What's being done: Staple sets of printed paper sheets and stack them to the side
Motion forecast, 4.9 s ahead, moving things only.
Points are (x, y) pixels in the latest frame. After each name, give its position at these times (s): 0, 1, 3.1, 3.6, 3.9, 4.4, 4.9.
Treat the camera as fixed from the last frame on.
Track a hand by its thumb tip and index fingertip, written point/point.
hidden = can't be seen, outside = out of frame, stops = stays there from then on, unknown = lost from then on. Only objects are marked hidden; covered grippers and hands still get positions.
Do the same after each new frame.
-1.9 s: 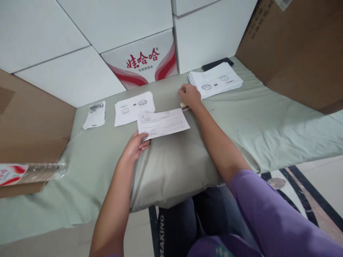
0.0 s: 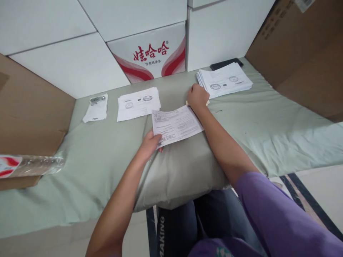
printed form set with text tables: (177, 125) (175, 125) (228, 78) stops
cream stapler: (197, 104) (204, 100) (197, 102) stops
left hand: (164, 137)/(165, 128) (163, 135)/(163, 131) (146, 125)/(141, 120) (146, 125)/(146, 123) (148, 119)/(149, 105) (149, 107)/(148, 112) (146, 102)/(144, 107)
right hand: (191, 87)/(191, 90) (191, 87)/(188, 87) (226, 86)/(235, 86) (154, 105)/(157, 110) (149, 118)/(153, 123) (149, 115)/(152, 121) (157, 98)/(156, 106)

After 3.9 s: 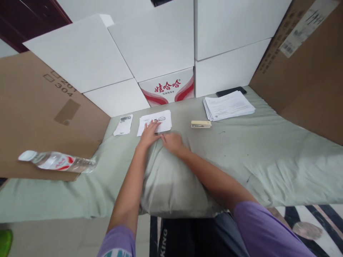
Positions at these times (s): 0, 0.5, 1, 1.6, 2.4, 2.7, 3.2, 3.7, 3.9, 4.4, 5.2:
printed sheet set with round stamps: (155, 122) (155, 123) (155, 122) (157, 125) (157, 126) (159, 126) (159, 125) (160, 121) (160, 116) (159, 118) (164, 120)
left hand: (161, 136)/(162, 125) (163, 126)/(161, 130) (160, 123)/(159, 126) (155, 122)/(156, 125) (145, 125)/(141, 122) (145, 125)/(144, 124) (145, 123)/(145, 123) (142, 118)/(139, 114) (140, 114)/(137, 110) (135, 110)/(133, 117) (141, 112)/(143, 115)
right hand: (162, 136)/(164, 140) (161, 134)/(164, 138) (169, 121)/(168, 126) (172, 128)/(169, 124) (173, 126)/(169, 122) (172, 126)/(170, 121) (173, 127)/(172, 118) (172, 125)/(172, 120) (172, 118)/(179, 109) (173, 113)/(171, 115) (182, 107)/(179, 110)

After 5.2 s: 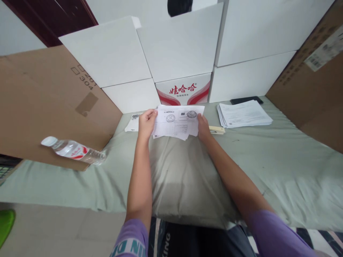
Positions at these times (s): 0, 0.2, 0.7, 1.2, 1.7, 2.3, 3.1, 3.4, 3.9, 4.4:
printed sheet set with round stamps: (178, 121) (179, 121) (178, 121) (179, 123) (179, 123) (203, 107) (184, 123) (178, 128) (176, 122) (173, 123)
left hand: (158, 111)/(159, 114) (159, 111)/(159, 112) (160, 111)/(161, 108) (163, 114)/(163, 106) (161, 111)/(165, 114) (171, 134)/(170, 128) (164, 133)/(165, 133) (164, 135)/(165, 136) (165, 132)/(161, 126) (156, 123)/(155, 122)
right hand: (198, 111)/(193, 113) (199, 111)/(194, 113) (194, 115)/(191, 115) (195, 115)/(192, 115) (188, 120)/(188, 117) (207, 107)/(207, 105) unknown

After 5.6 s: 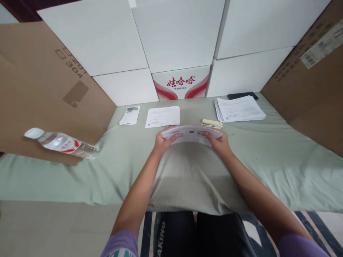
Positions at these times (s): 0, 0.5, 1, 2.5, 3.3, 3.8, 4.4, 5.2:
left hand: (178, 134)/(178, 128) (177, 131)/(178, 129) (173, 129)/(172, 127) (174, 136)/(177, 132) (174, 136)/(178, 131) (174, 137)/(179, 130) (176, 138)/(179, 131) (169, 134)/(170, 132)
right hand: (204, 132)/(200, 130) (201, 134)/(197, 135) (205, 128)/(203, 127) (224, 119)/(223, 121) (204, 115)/(203, 117) (206, 115)/(204, 116) stops

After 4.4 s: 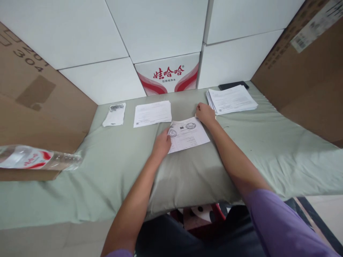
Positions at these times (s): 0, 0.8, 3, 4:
printed sheet set with round stamps: (188, 135) (183, 135) (181, 135) (172, 130)
left hand: (168, 136)/(172, 128) (161, 133)/(162, 130) (194, 116)/(193, 111) (153, 128)/(154, 127)

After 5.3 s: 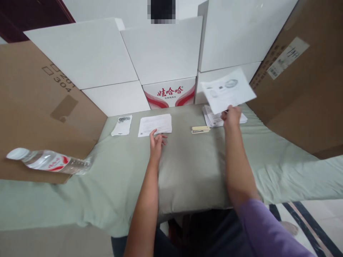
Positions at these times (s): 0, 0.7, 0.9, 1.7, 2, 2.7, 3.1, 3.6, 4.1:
printed sheet set with round stamps: (228, 91) (227, 113) stops
left hand: (162, 135)/(158, 130) (166, 136)/(162, 131) (165, 136)/(162, 131) (166, 137)/(165, 133) (166, 137)/(166, 133) (157, 137)/(158, 136) (154, 138)/(154, 136) (152, 136)/(146, 130) (152, 135)/(145, 129)
right hand: (225, 104)/(225, 109) (228, 119)/(234, 118) (229, 115)/(233, 114) (206, 119)/(210, 115) (210, 112)/(208, 109) (168, 138)/(168, 130) (167, 137)/(166, 129) (169, 136)/(170, 126) (170, 134)/(170, 126)

